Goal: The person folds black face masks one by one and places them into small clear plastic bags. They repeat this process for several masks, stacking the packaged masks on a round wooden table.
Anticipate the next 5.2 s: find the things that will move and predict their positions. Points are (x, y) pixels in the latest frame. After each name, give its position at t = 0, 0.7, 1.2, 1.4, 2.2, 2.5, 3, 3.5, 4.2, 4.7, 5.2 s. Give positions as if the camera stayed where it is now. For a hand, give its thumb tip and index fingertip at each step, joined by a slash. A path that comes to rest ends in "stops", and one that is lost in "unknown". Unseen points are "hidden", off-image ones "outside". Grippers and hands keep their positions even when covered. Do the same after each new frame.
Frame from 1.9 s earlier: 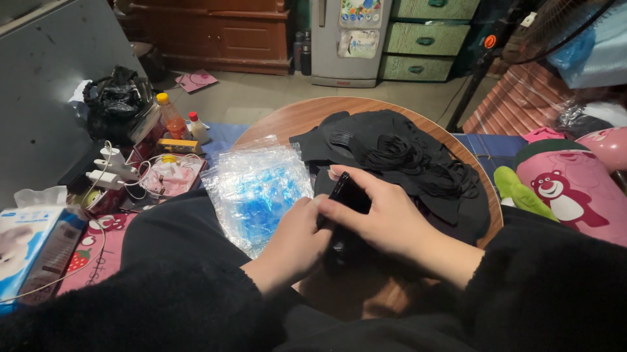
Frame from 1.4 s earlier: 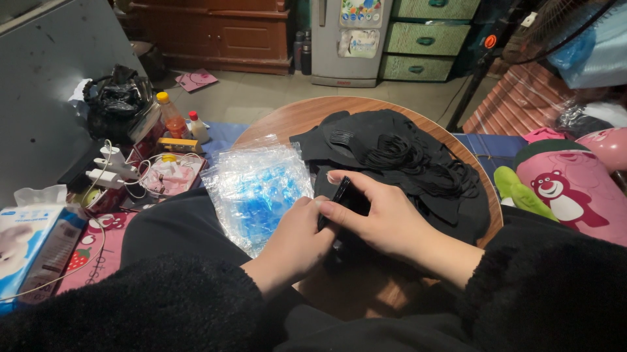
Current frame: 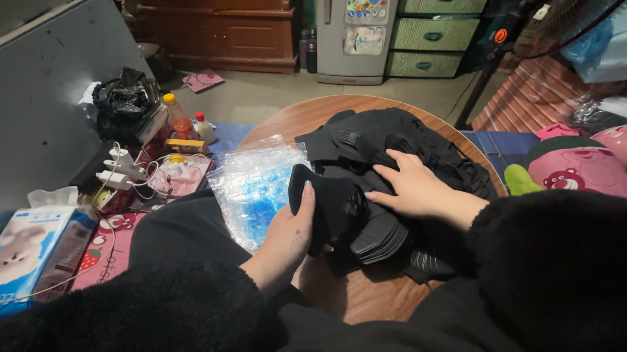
stack of black face masks: (329, 205) (324, 203) (322, 201) (322, 201) (323, 204) (313, 197) (340, 211) (343, 214) stops
black face mask: hidden (389, 177) (386, 186) (385, 193) (394, 133) (355, 194) (349, 208) (347, 212) hidden hidden hidden
left hand: (312, 178)/(323, 212) (315, 174)/(320, 206) (304, 173)/(319, 205) (301, 173)/(319, 205) (310, 164)/(323, 197) (329, 164)/(343, 199) (358, 181)/(355, 204) (363, 189)/(357, 210) (360, 206)/(360, 232) (343, 221)/(348, 229) (336, 224)/(339, 218)
right hand: (369, 195)/(376, 168) (396, 180)/(414, 206) (392, 194)/(404, 183) (386, 217)/(385, 176) (416, 116)/(420, 110) (367, 172)/(371, 154) (355, 186)/(349, 169) (353, 189)/(346, 173) (332, 215)/(318, 178) (337, 209)/(339, 157) (328, 209)/(336, 171)

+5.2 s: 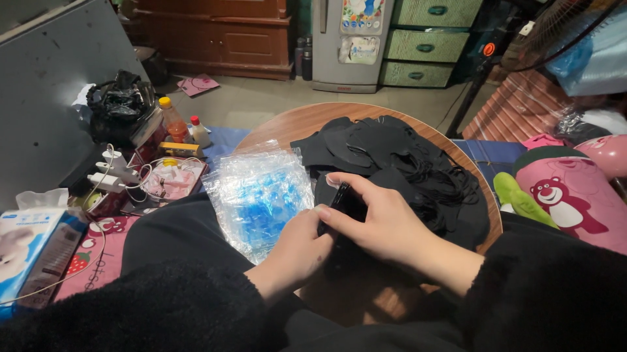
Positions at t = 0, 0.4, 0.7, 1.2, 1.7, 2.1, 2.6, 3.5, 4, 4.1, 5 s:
stack of black face masks: (343, 221) (343, 221) (343, 222) (343, 223) (335, 213) (312, 200) (279, 185) (302, 196) (308, 198) (310, 201) (338, 219)
black face mask: hidden hidden hidden hidden hidden (381, 195) (382, 194) (349, 188) (351, 199) (349, 203) (342, 216)
left hand: (332, 230)/(335, 225) (331, 231)/(336, 224) (333, 229)/(336, 227) (333, 231)/(335, 219) (322, 191)/(332, 215) (294, 178)/(302, 204) (264, 163)/(279, 188) (305, 169)/(325, 193) (332, 175)/(341, 199) (336, 175)/(343, 199) (359, 202)/(355, 218)
right hand: (324, 216)/(333, 178) (324, 219)/(328, 178) (326, 219)/(329, 178) (325, 221)/(327, 179) (353, 202)/(354, 175) (373, 231)/(371, 198) (386, 213)/(372, 203) (371, 169)/(369, 147) (363, 178)/(359, 159) (361, 180)/(356, 161) (355, 189)/(345, 178)

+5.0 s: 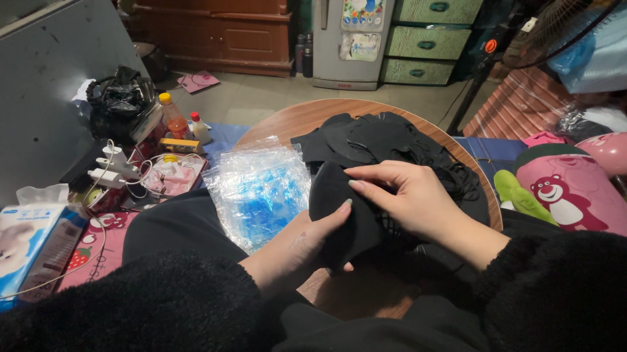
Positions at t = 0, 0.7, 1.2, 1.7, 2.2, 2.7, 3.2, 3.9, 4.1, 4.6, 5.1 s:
stack of black face masks: (341, 215) (344, 217) (340, 211) (297, 193) (294, 192) (292, 191) (308, 195) (341, 213) stops
black face mask: hidden hidden hidden (371, 199) (379, 198) (383, 168) (356, 188) (346, 211) (346, 211) hidden hidden
left hand: (363, 197)/(357, 214) (359, 216)/(353, 237) (336, 185)/(336, 220) (290, 160)/(297, 190) (278, 166)/(291, 191) (278, 163)/(288, 187) (321, 164)/(337, 192) (362, 192)/(357, 210) (364, 194)/(360, 211) (362, 210)/(355, 229) (361, 223)/(359, 235)
right hand: (358, 185)/(348, 174) (335, 210)/(321, 181) (351, 209)/(347, 160) (368, 219)/(375, 178) (376, 223)/(375, 199) (398, 164)/(390, 151) (373, 171)/(375, 151) (356, 189)/(351, 168) (354, 188)/(350, 169) (347, 195)/(346, 158) (328, 225)/(320, 185)

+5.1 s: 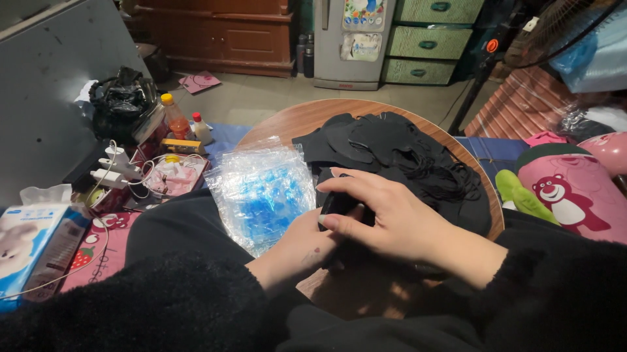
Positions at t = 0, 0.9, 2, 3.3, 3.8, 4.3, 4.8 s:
stack of black face masks: (343, 215) (316, 193) (298, 193) (301, 189) (308, 191) (315, 197) (340, 209)
black face mask: hidden hidden (378, 194) (369, 163) (357, 186) (356, 197) (349, 206)
left hand: (360, 222)/(358, 233) (294, 169)/(313, 202) (285, 162)/(295, 190) (288, 164)/(299, 189) (321, 166)/(328, 188) (342, 169)/(345, 197) (363, 188)/(358, 204)
right hand: (327, 223)/(319, 184) (363, 208)/(364, 183) (383, 209)/(377, 201) (387, 154)/(382, 144) (378, 162)/(374, 147) (371, 173)/(367, 153) (359, 185)/(357, 165)

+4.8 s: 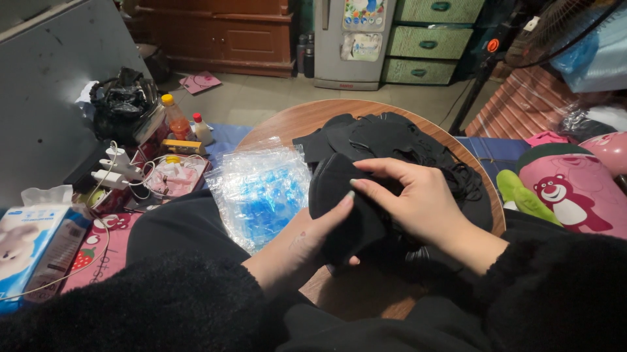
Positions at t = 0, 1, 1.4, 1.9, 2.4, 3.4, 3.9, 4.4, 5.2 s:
left hand: (364, 189)/(359, 205) (368, 196)/(362, 215) (370, 193)/(362, 217) (365, 197)/(364, 225) (346, 219)/(341, 224) (342, 231)/(341, 218) (343, 233)/(342, 221) stops
right hand: (360, 186)/(358, 167) (361, 193)/(352, 171) (364, 196)/(351, 174) (357, 198)/(350, 173) (341, 212)/(325, 178) (333, 208)/(334, 174) stops

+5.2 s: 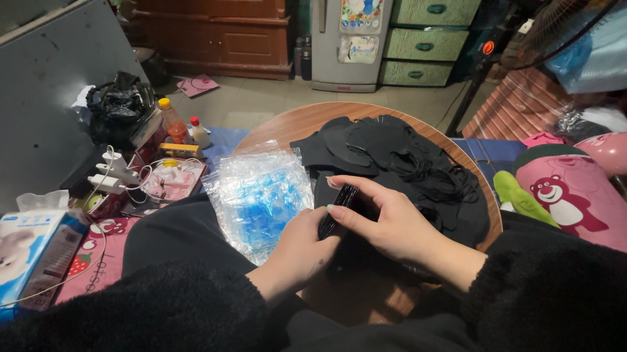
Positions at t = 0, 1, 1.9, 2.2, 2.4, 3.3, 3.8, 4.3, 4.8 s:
stack of black face masks: (343, 216) (343, 217) (343, 219) (333, 209) (313, 200) (302, 196) (308, 204) (324, 213) (339, 219)
black face mask: hidden hidden hidden hidden (370, 206) (394, 193) (365, 179) (346, 212) (343, 217)
left hand: (335, 239)/(335, 229) (334, 238)/(333, 230) (335, 237)/(335, 232) (328, 207)/(327, 227) (308, 187)/(315, 211) (295, 167)/(309, 188) (317, 171)/(323, 197) (349, 186)/(349, 202) (346, 211)/(361, 207)
right hand: (331, 214)/(331, 178) (332, 211)/(331, 178) (330, 213)/(332, 178) (363, 203)/(371, 171) (364, 238)/(376, 189) (404, 177)/(401, 173) (393, 161)/(399, 144) (356, 196)/(353, 172) (357, 199)/(349, 182)

